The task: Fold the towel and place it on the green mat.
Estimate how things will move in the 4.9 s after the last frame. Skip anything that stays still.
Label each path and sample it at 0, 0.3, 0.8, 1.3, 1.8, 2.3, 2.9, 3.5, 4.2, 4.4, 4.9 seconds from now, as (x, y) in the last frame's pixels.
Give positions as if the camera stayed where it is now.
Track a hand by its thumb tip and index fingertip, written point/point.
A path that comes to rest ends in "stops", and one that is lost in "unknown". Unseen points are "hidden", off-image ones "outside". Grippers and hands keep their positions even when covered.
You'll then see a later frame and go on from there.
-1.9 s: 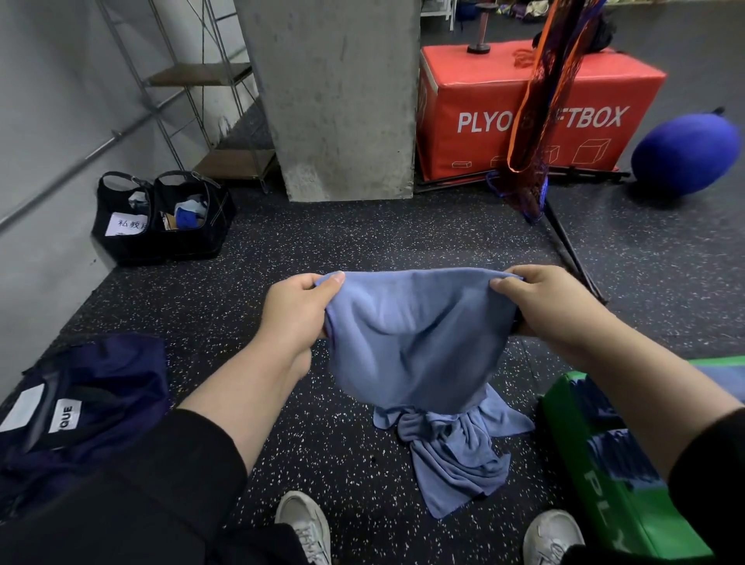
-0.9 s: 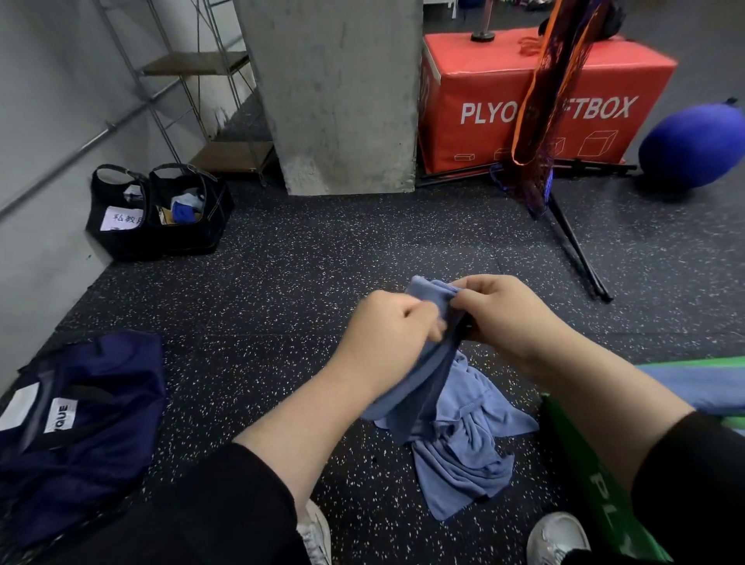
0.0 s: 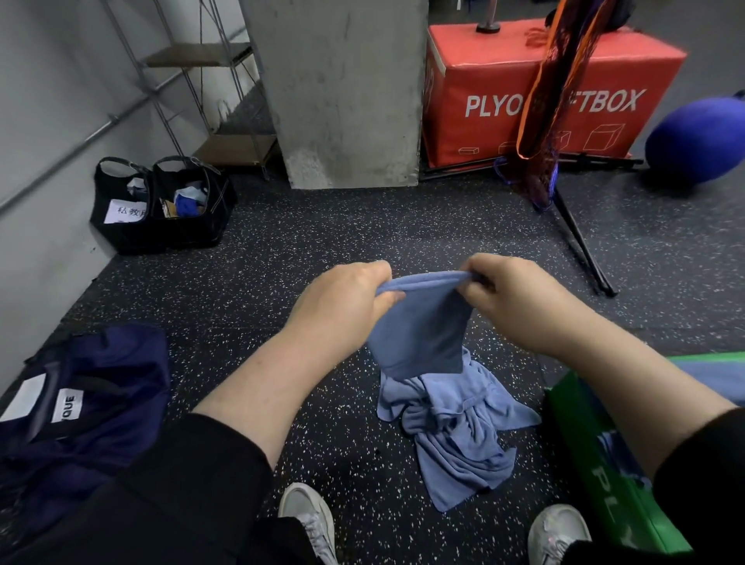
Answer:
blue towel with YOGA print: (421, 326) (441, 332) (413, 344) (425, 293) (423, 339) (452, 328) (450, 317) (425, 266) (429, 320) (430, 316) (416, 316)
left hand: (401, 288)/(378, 297) (417, 295)/(394, 309) (396, 283)/(394, 267) (406, 274)/(403, 230) (443, 318)/(438, 299) (439, 370)/(435, 343) (411, 394)/(408, 363) (444, 268)/(425, 226) (392, 270)/(392, 281) (396, 261)/(391, 284) (401, 260)/(379, 290)
right hand: (463, 282)/(475, 294) (463, 278)/(467, 289) (426, 301)/(435, 315) (416, 286)/(424, 290) (440, 278)/(440, 269) (511, 240)/(502, 242) (520, 231)/(509, 231) (433, 262)/(425, 250) (464, 262)/(452, 267) (459, 260)/(454, 265) (439, 280)/(465, 288)

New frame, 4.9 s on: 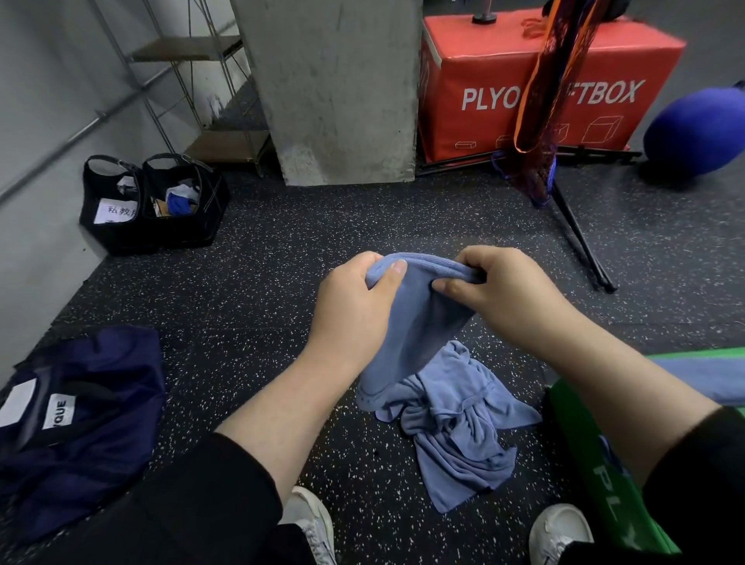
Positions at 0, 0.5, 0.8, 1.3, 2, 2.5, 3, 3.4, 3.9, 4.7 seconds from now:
blue towel with YOGA print: (413, 320) (431, 343) (427, 342) (426, 275) (429, 335) (463, 327) (556, 334) outside outside (744, 448)
left hand: (396, 262)/(373, 295) (423, 291)/(376, 310) (421, 288)/(395, 310) (426, 293)/(433, 285) (455, 338)/(443, 307) (436, 397)/(432, 374) (480, 381)/(473, 363) (693, 412)/(665, 401) (708, 446)/(690, 424) (715, 495)/(714, 441)
right hand: (436, 282)/(464, 291) (437, 277)/(466, 301) (439, 292)/(469, 307) (433, 275)/(431, 297) (441, 268)/(442, 264) (529, 241)/(518, 239) (680, 281)/(673, 281) outside outside outside

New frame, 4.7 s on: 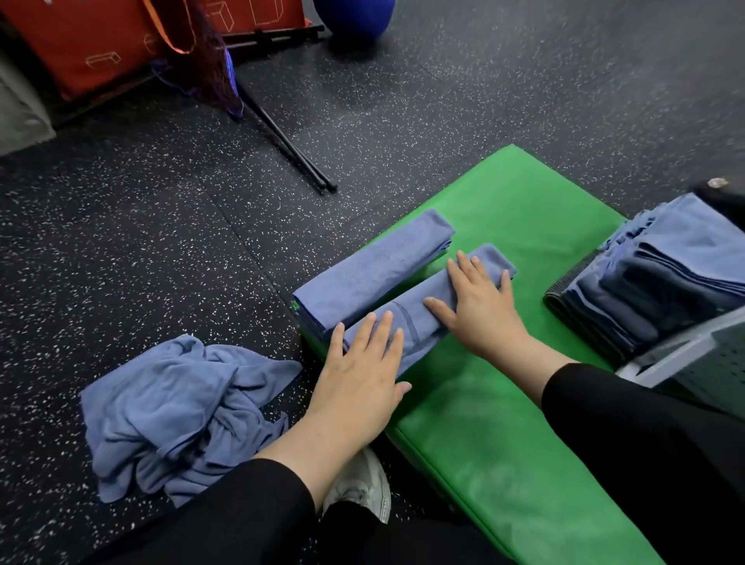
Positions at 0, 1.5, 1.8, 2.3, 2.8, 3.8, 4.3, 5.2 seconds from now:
blue towel with YOGA print: (419, 315) (347, 342) (347, 342) hidden hidden hidden hidden hidden
blue towel: (175, 402) (132, 414) (109, 440) outside outside outside outside outside
left hand: (404, 381)/(393, 327) (45, 477)/(53, 470) (31, 453)/(37, 434) outside outside outside outside outside
right hand: (428, 299)/(451, 263) (174, 454)/(183, 454) (95, 406)/(85, 401) outside outside outside outside outside

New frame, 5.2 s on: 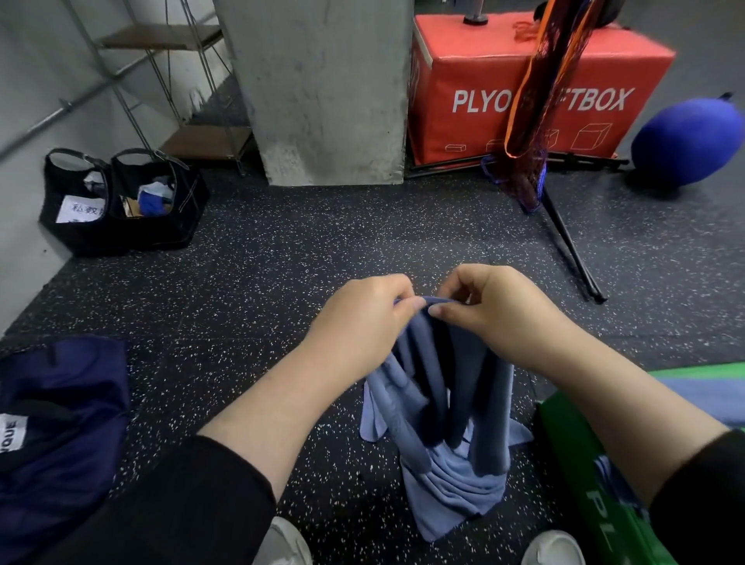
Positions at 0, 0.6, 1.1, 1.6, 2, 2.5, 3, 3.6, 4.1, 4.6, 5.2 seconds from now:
blue towel: (445, 379) (439, 362) (419, 362) (407, 335) (419, 359) (417, 355) (417, 374) (452, 355) (437, 378) (441, 377) (442, 389)
left hand: (419, 296)/(404, 313) (411, 292)/(400, 305) (409, 289)/(399, 302) (352, 263)/(342, 280) (376, 272)/(389, 250) (423, 296)/(421, 263) (430, 293)/(439, 289) (450, 327)/(455, 294) (421, 343)/(423, 344) (289, 348)/(309, 353) (296, 343)/(317, 332)
right hand: (429, 308)/(443, 310) (427, 298)/(439, 300) (430, 306)/(439, 307) (453, 295)/(494, 309) (451, 287)/(456, 299) (448, 297)/(419, 300) (440, 303)/(418, 311) (462, 284)/(449, 301) (483, 294)/(487, 303) (542, 297)/(536, 304) (593, 323)/(583, 325)

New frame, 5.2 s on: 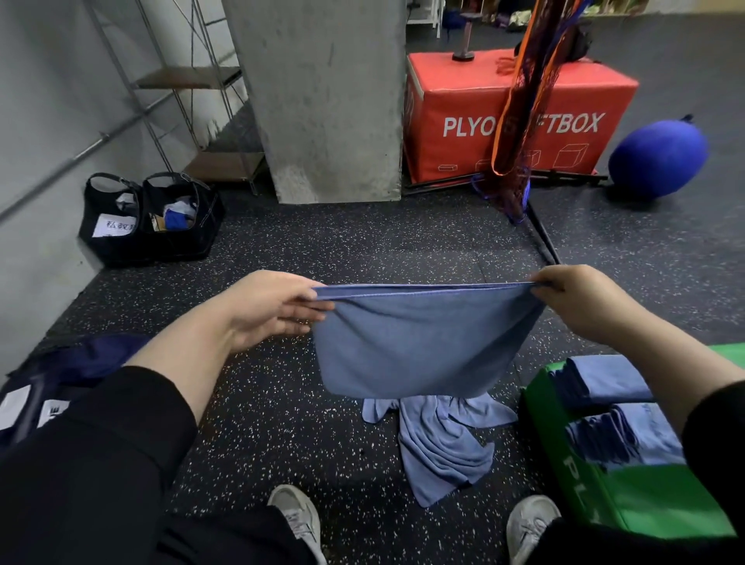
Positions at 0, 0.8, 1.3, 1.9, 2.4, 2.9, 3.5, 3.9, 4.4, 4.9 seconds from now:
blue towel: (421, 340) (426, 337) (388, 331) (407, 359) (415, 340) (427, 321) (416, 347) (406, 345) (414, 345) (422, 328)
left hand: (311, 304)/(327, 298) (320, 274)/(319, 294) (394, 264)/(394, 278) (401, 262)/(393, 278) (389, 335)/(365, 335) (332, 292)/(322, 307) (381, 279)/(381, 290) (419, 285)/(427, 294) (415, 286)/(417, 300) (395, 277)/(408, 264)
right hand: (536, 290)/(529, 293) (545, 280)/(541, 285) (464, 298)/(466, 257) (390, 286)/(406, 296) (477, 256)/(475, 268) (516, 264)/(511, 275) (465, 289)/(462, 294) (431, 302)/(416, 309) (427, 296)/(410, 297) (444, 288)/(420, 285)

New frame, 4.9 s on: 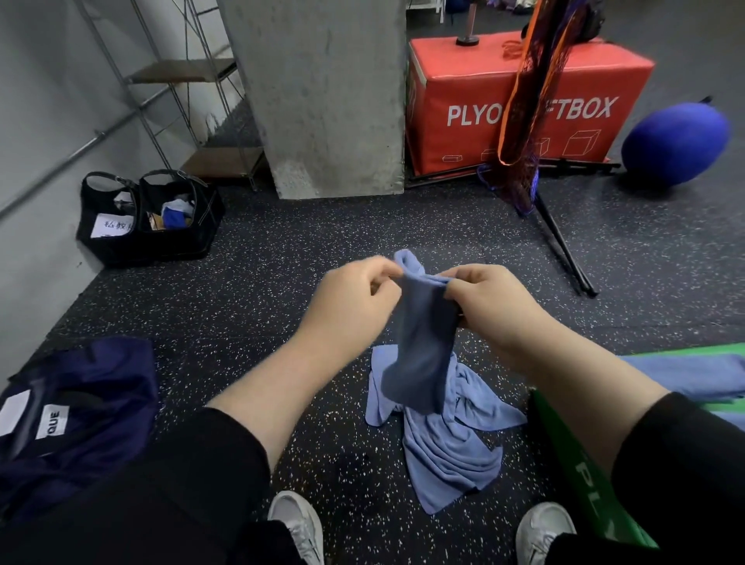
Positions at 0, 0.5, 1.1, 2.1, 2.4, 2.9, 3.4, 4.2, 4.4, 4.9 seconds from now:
blue towel: (423, 338) (408, 358) (414, 342) (397, 354) (399, 341) (412, 340) (428, 348) (467, 333) (491, 326) (661, 332)
left hand: (393, 283)/(407, 268) (392, 296)/(365, 298) (401, 295)/(377, 308) (391, 294)/(372, 308) (396, 290)/(409, 306) (432, 323)/(419, 302) (418, 376)/(426, 345) (392, 400)/(390, 396) (411, 377)/(405, 372) (566, 350)/(558, 351)
right hand: (447, 294)/(421, 290) (466, 285)/(442, 291) (447, 283)/(430, 290) (413, 302)/(436, 316) (417, 291)/(429, 314) (430, 282)/(417, 283) (455, 252)/(452, 256) (555, 259)/(546, 260) (594, 264)/(587, 267) outside

